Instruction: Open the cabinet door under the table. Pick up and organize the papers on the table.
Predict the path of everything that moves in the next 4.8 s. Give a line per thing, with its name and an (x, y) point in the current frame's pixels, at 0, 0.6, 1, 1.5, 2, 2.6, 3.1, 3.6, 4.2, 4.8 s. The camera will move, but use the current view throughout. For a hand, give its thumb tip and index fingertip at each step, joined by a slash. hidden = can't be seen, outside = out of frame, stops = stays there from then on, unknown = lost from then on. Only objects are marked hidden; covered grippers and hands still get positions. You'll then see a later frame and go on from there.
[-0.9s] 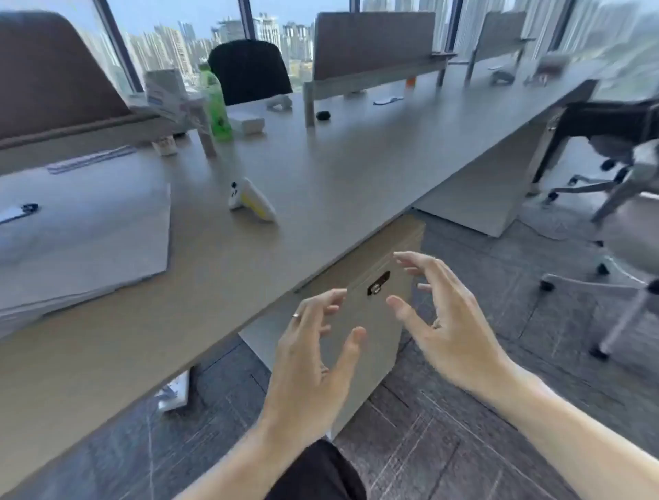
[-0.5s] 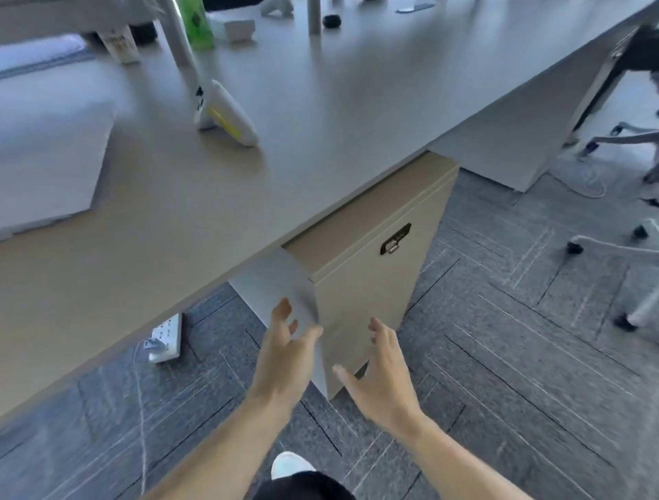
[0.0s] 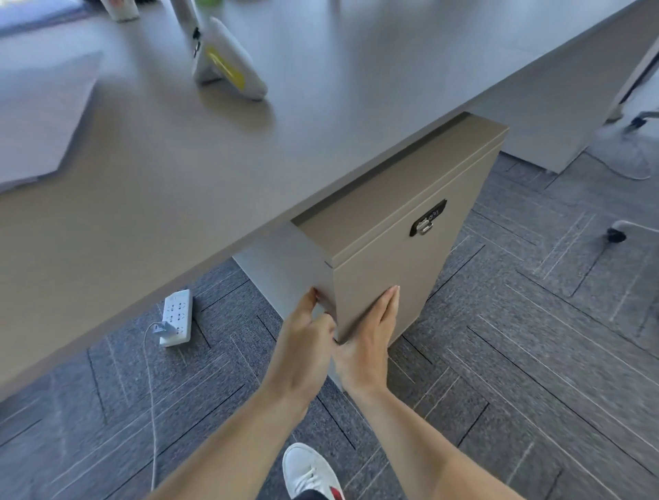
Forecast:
beige cabinet door: (383, 311) (448, 331) (505, 359) (530, 346) (533, 455) stops
stack of white papers: (37, 122) (37, 122) (37, 122) (37, 122) (37, 122) outside outside outside outside outside
left hand: (328, 318)/(351, 291) (357, 324)/(350, 275) (385, 339)/(338, 289) (409, 346)/(355, 292) (154, 109)/(158, 3) outside outside outside unknown
right hand: (325, 327)/(394, 291) (412, 391)/(449, 319) (524, 413)/(533, 357) (632, 383)/(603, 348) (446, 156)/(485, 36) outside/(50, 92) outside outside outside unknown

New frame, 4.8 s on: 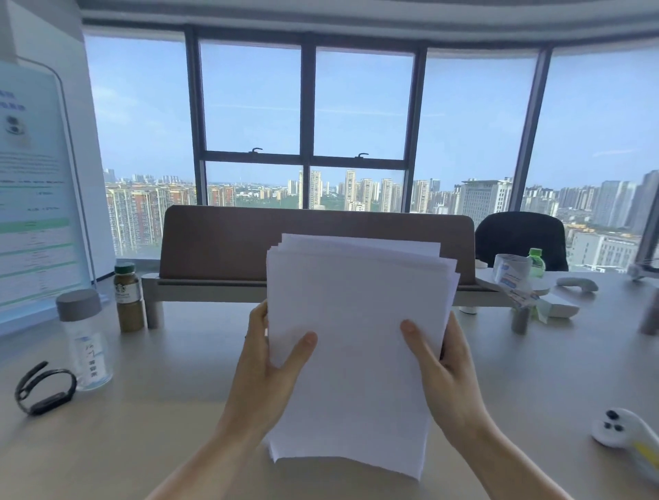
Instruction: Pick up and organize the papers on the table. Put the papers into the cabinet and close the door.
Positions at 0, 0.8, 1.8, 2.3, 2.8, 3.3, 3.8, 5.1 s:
stack of white papers: (355, 350) (362, 360) (364, 372) (423, 404) outside hidden outside outside
left hand: (310, 337)/(286, 306) (349, 264)/(338, 202) (294, 390)/(299, 383) (345, 426)/(351, 426) outside outside outside outside
right hand: (408, 323)/(408, 309) (390, 338)/(385, 337) (432, 373)/(429, 367) (506, 440)/(507, 443) outside unknown

